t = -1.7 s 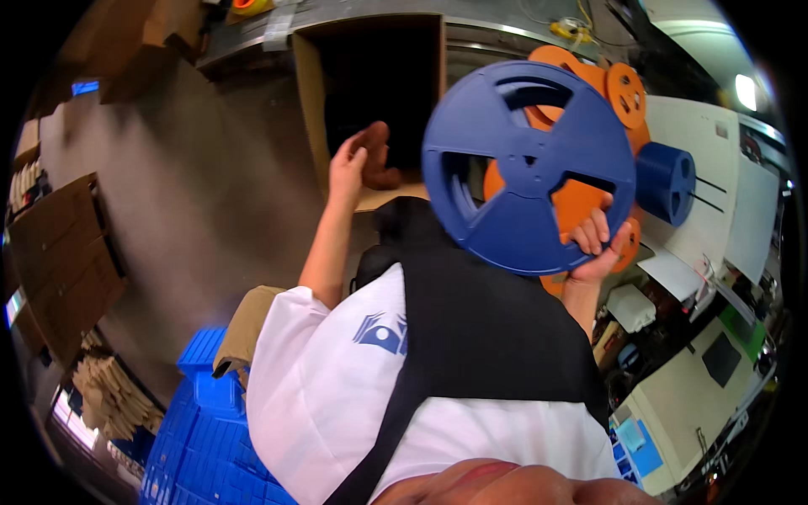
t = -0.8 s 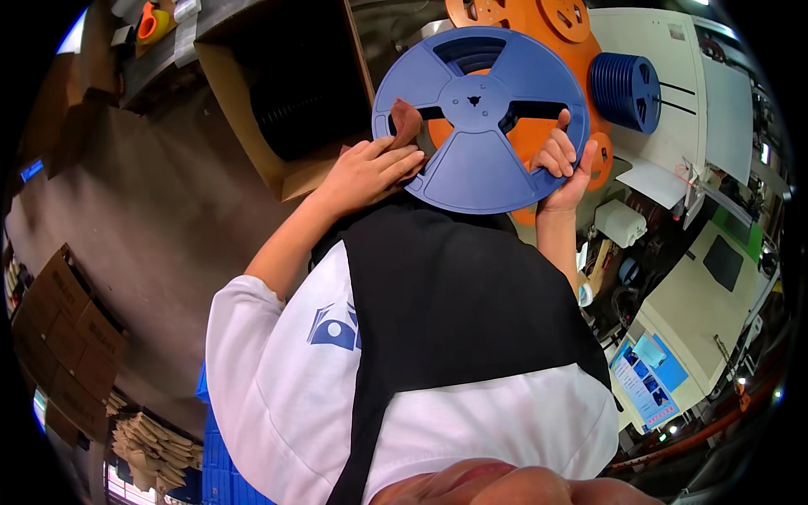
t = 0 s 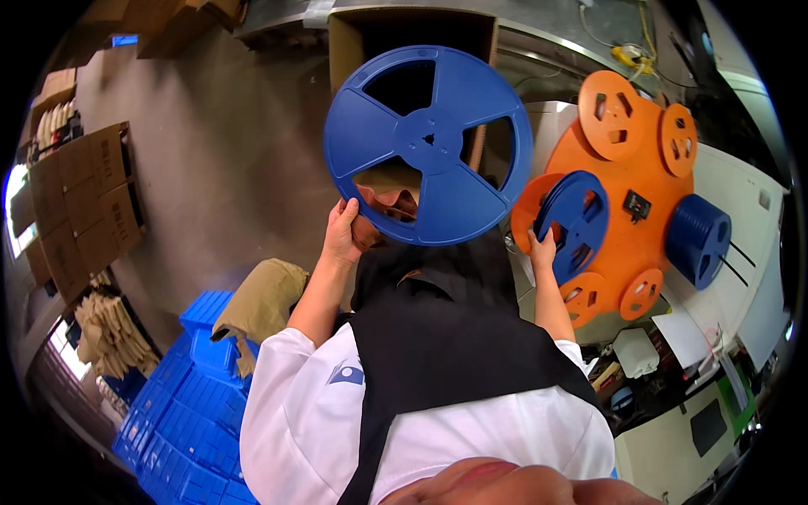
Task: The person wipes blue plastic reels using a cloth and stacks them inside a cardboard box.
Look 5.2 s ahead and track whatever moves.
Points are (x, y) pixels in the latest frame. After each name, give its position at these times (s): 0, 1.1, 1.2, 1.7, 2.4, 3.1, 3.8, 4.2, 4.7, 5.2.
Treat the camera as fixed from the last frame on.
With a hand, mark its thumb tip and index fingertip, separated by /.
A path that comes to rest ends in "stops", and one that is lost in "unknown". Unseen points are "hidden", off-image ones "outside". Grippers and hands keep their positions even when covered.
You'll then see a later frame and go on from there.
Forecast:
brown cloth: (383, 208) (393, 242) (394, 240) (375, 187) (404, 127) (404, 197) (405, 142) (463, 131) (487, 182) (479, 185)
blue plastic reel: (428, 141) (403, 194) (402, 193) (375, 148) (408, 75) hidden hidden hidden hidden hidden
blue plastic reel: (573, 227) (505, 207) (505, 207) (505, 207) (505, 207) (564, 215) (541, 179) (530, 200) (583, 205) (546, 172)
left hand: (355, 200)/(364, 192) (379, 251)/(384, 248) (381, 251)/(385, 247) (364, 195)/(367, 187) (404, 108)/(408, 102) (403, 190)/(407, 187) (393, 141)/(404, 126) (506, 184)/(528, 153) (477, 240)/(505, 231) (457, 195)/(464, 172)
right hand: (532, 230)/(548, 223) (440, 63)/(449, 56) (441, 63)/(449, 52) (470, 85)/(472, 56) (445, 103)/(453, 83) (495, 238)/(520, 230) (610, 248)/(594, 228) (619, 255)/(599, 237) (669, 252)/(650, 222) (674, 205)/(648, 178)

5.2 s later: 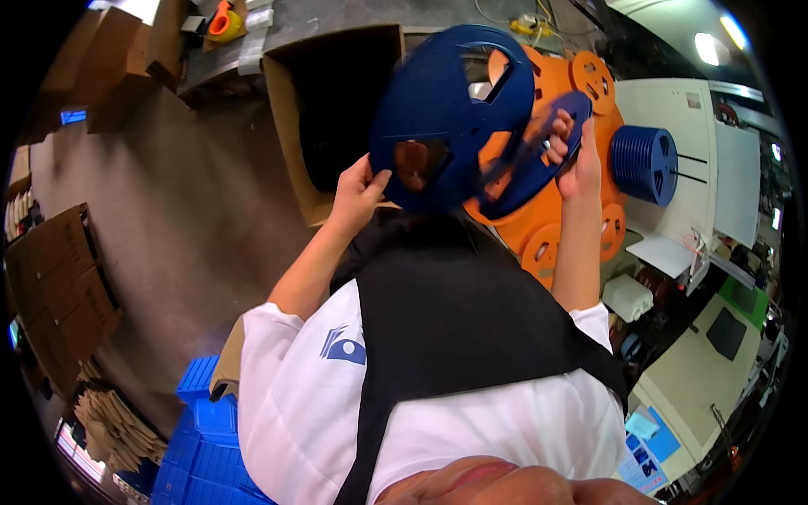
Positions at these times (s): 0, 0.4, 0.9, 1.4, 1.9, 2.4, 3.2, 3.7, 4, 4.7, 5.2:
brown cloth: (412, 164) (372, 177) (348, 180) (313, 169) (329, 127) (330, 165) (381, 129) (438, 67) (443, 64) (313, 160) (460, 125)
blue plastic reel: (452, 120) (419, 118) (381, 123) (316, 141) (327, 109) hidden hidden hidden hidden hidden hidden
blue plastic reel: (537, 158) (541, 169) (517, 152) (512, 160) (525, 174) (514, 140) (456, 142) (416, 110) (418, 118) (459, 145) (433, 149)
left hand: (395, 178)/(396, 158) (336, 184)/(338, 167) (322, 189)/(323, 177) (305, 178)/(305, 171) (326, 130)/(323, 132) (316, 159)/(315, 153) (443, 156)/(448, 117) (421, 103)/(426, 88) (384, 92)/(426, 88) (303, 157)/(316, 141) (500, 175)/(512, 134)
right hand: (591, 125)/(559, 113) (586, 155)/(560, 146) (568, 152)/(544, 145) (561, 154)/(542, 150) (571, 186)/(547, 187) (590, 176)/(567, 183) (565, 156)/(542, 178) (450, 152)/(425, 114) (552, 154)/(549, 138) (553, 166)/(526, 162) (537, 145)/(495, 139)

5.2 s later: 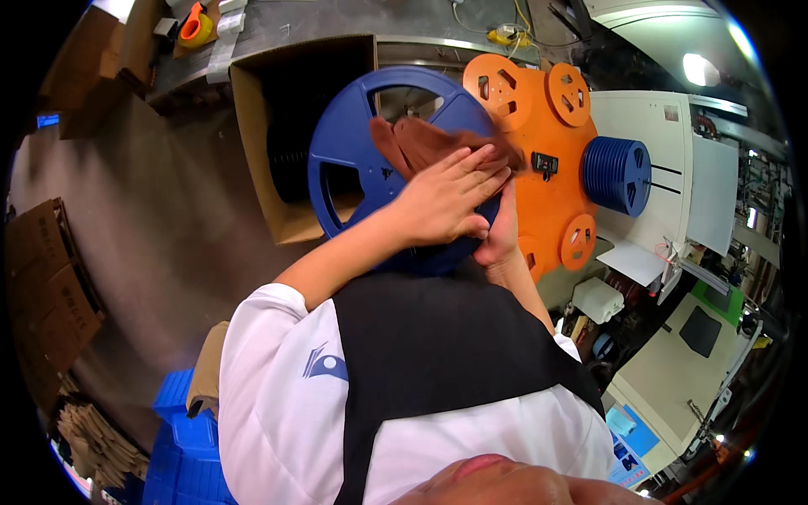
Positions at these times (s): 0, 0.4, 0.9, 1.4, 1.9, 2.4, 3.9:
brown cloth: (436, 148) (405, 152) (393, 169) (372, 185) (352, 201) (337, 189) hidden
blue plastic reel: (407, 172) (425, 183) (438, 184) (447, 185) (437, 151) (412, 138) hidden
left hand: (475, 201)/(490, 159) (449, 211)/(454, 162) (435, 221)/(441, 178) (370, 167)/(375, 168) (324, 189)/(343, 184) (304, 181)/(327, 173) (318, 201)/(320, 197)
right hand: (515, 171)/(471, 163) (535, 198)/(497, 203) (548, 204)/(518, 212) (558, 210)/(530, 210) (555, 169)/(533, 168) (535, 142)/(510, 143) (474, 279)/(469, 276)

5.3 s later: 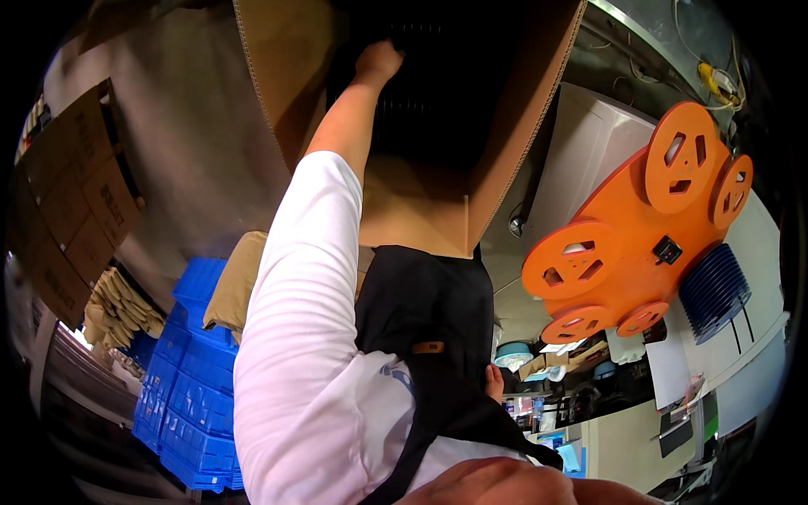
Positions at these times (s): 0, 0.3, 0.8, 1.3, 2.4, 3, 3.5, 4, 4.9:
brown cloth: hidden hidden (392, 99) (423, 195) (495, 286) (509, 272) (448, 262) (485, 290) (454, 364)
stack of blue reels: (713, 292) (713, 292) (713, 292) (713, 292) (709, 285) (704, 336) (592, 393) (553, 389) (571, 374)
blue plastic reel: hidden hidden hidden hidden hidden hidden (588, 356) (550, 358) (567, 381)
left hand: (400, 53)/(392, 46) (371, 72)/(380, 72) (367, 85)/(374, 71) (423, 185)/(424, 161) (491, 291)/(504, 265) (502, 272)/(512, 267) (441, 307)/(485, 253) (466, 336)/(504, 315) (421, 369)/(447, 376)
right hand: (488, 366)/(485, 361) (480, 363)/(477, 360) (491, 352)/(488, 346) (516, 322)/(515, 313) (667, 279)/(671, 274) (673, 324)/(673, 317) (609, 436)/(611, 416) (593, 448)/(593, 423) (628, 448)/(625, 423)

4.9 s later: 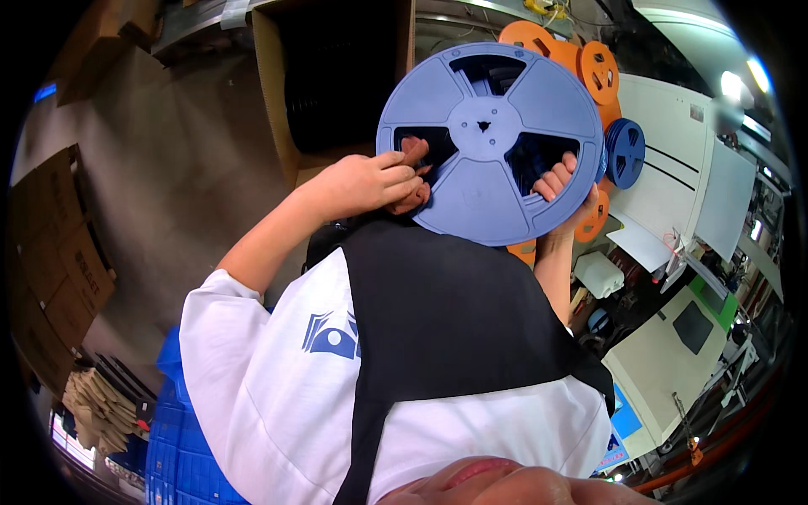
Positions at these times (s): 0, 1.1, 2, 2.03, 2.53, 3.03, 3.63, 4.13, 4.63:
brown cloth: (412, 170) (301, 173) (323, 115) (324, 115) (332, 137) (371, 149) (365, 145) (370, 180) (304, 190)
stack of blue reels: (492, 141) (490, 135) (495, 146) (495, 146) (495, 142) (490, 146) (485, 151) (505, 159) (503, 163)
blue plastic reel: (486, 133) (324, 89) (316, 69) (318, 69) hidden hidden hidden hidden hidden
blue plastic reel: hidden (478, 133) (485, 147) (486, 147) (493, 141) (484, 142) (479, 143) (424, 131) (363, 82)
left hand: (392, 191)/(411, 184) (279, 168)/(280, 153) (311, 101)/(307, 89) (313, 101)/(309, 89) (328, 144)/(331, 125) (394, 191)/(415, 175) (387, 184)/(400, 175) (368, 178)/(380, 161) (298, 157)/(305, 141)
right hand: (597, 188)/(574, 171) (567, 170)/(546, 151) (565, 193)/(548, 173) (565, 194)/(548, 175) (586, 204)/(571, 185) (586, 199)/(566, 183) (585, 199)/(562, 175) (573, 188)/(549, 165) (565, 193)/(549, 176)

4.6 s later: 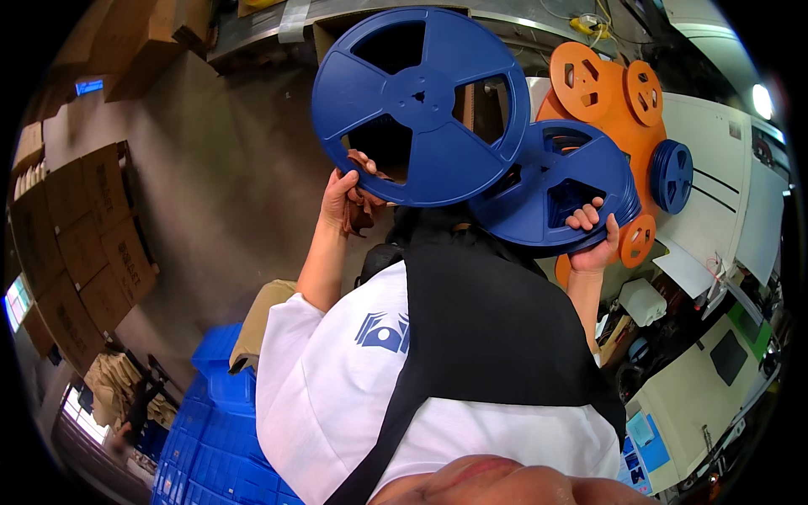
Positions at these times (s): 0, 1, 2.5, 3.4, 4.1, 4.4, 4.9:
brown cloth: (361, 206) (367, 170) (430, 204) (363, 205) (377, 149) (386, 155) (449, 160)
stack of blue reels: (555, 187) (547, 189) (557, 187) (553, 179) (556, 184) (555, 183) (542, 165)
blue plastic reel: (420, 102) (352, 107) hidden hidden hidden hidden hidden
blue plastic reel: (545, 174) (539, 180) (517, 152) (386, 104) (364, 87) (379, 96) hidden
left hand: (357, 173)/(363, 158) (357, 140)/(354, 136) (432, 195)/(444, 180) (354, 166)/(358, 159) (369, 120)/(370, 114) (384, 135)/(377, 117) (450, 188)/(473, 181)
right hand: (614, 218)/(599, 201) (609, 220)/(594, 205) (636, 206)/(606, 179) (618, 209)/(600, 190) (615, 221)/(600, 202) (616, 226)/(601, 208) (623, 230)/(611, 219)

